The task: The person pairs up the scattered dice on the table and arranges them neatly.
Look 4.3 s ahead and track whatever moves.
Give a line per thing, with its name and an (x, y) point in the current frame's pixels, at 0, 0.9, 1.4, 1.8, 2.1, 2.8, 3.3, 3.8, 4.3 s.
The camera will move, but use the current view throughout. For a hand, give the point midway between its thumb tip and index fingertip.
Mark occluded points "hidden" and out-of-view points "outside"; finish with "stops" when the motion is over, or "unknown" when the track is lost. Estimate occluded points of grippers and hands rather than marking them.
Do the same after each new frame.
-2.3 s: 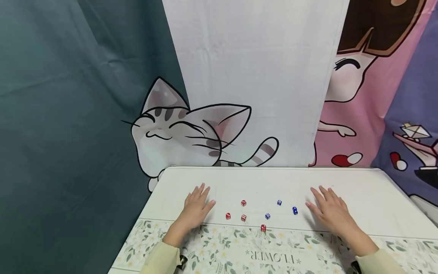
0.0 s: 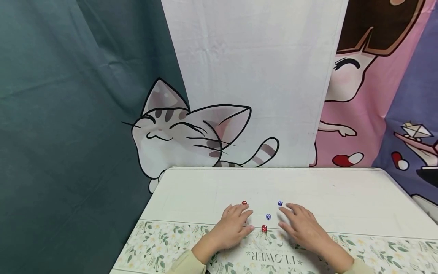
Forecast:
red die: (264, 228) (264, 228) (264, 228) (265, 229) (267, 230) (276, 235) (280, 240) stops
left hand: (253, 220) (262, 230) (261, 230) (262, 231) (264, 233) (273, 236) (278, 240) (280, 245) (268, 235)
right hand: (280, 216) (270, 228) (267, 231) (266, 234) (267, 234) (276, 239) (281, 244) (282, 247) (283, 248)

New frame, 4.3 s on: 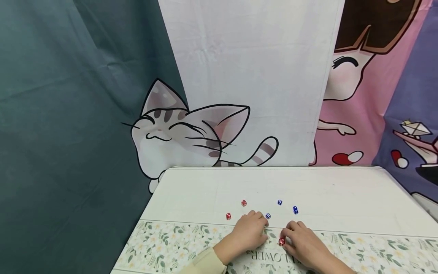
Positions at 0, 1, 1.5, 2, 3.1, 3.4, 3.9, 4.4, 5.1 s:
red die: (281, 242) (282, 241) (281, 242) (282, 242) (279, 242) (279, 243) (276, 244) (275, 245) (272, 247)
red die: (244, 218) (244, 218) (244, 218) (245, 219) (255, 234) (258, 238) (262, 243) (264, 245) (266, 248)
left hand: (267, 234) (245, 220) (244, 220) (246, 222) (256, 239) (258, 244) (262, 248) (265, 250) (266, 253)
right hand: (282, 247) (282, 247) (282, 247) (282, 247) (279, 248) (279, 248) (276, 249) (274, 249) (272, 250)

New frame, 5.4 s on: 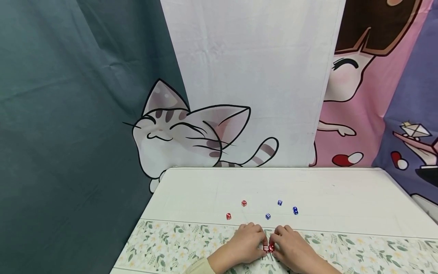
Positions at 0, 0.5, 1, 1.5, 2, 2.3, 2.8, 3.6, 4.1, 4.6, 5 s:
blue die: (268, 216) (268, 216) (268, 216) (268, 216) (268, 216) (268, 217) (267, 221) (266, 233) (264, 237) stops
left hand: (266, 254) (266, 254) (264, 241) (267, 218) (268, 217) (268, 219) (266, 225) (266, 236) (265, 240) stops
right hand: (272, 252) (271, 253) (271, 252) (272, 252) (272, 252) (272, 253) (272, 253) (272, 253) (271, 253) (271, 253) (277, 231)

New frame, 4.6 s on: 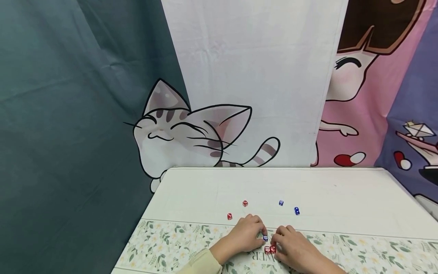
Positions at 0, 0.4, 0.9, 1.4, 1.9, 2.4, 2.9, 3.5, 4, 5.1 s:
blue die: (281, 202) (281, 202) (281, 202) (281, 202) (281, 202) (278, 207) (274, 214) (273, 222) (272, 230) (270, 238)
right hand: (272, 254) (278, 231) (282, 208) (282, 204) (282, 205) (280, 209) (276, 218) (275, 226) (273, 233) (271, 242)

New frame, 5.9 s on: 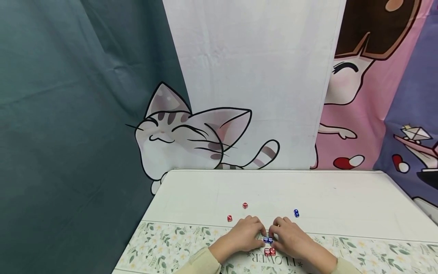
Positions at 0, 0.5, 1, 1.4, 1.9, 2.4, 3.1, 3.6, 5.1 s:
red die: (229, 218) (229, 218) (229, 218) (229, 218) (230, 217) (237, 220) (249, 226) (258, 229) (264, 229)
left hand: (265, 243) (248, 225) (232, 219) (228, 221) (228, 222) (236, 225) (248, 230) (257, 233) (264, 234)
right hand: (270, 244) (270, 245) (271, 245) (271, 244) (271, 244) (271, 245) (271, 245) (271, 244) (251, 203)

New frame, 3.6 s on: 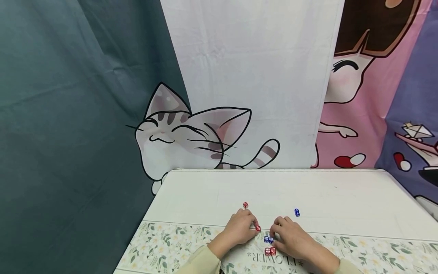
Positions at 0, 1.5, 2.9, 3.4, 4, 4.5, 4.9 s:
red die: (246, 205) (246, 205) (247, 204) (260, 206) (268, 214) (271, 222) (272, 228)
right hand: (272, 244) (251, 203) (249, 208) (261, 210) (269, 218) (271, 226) (272, 232)

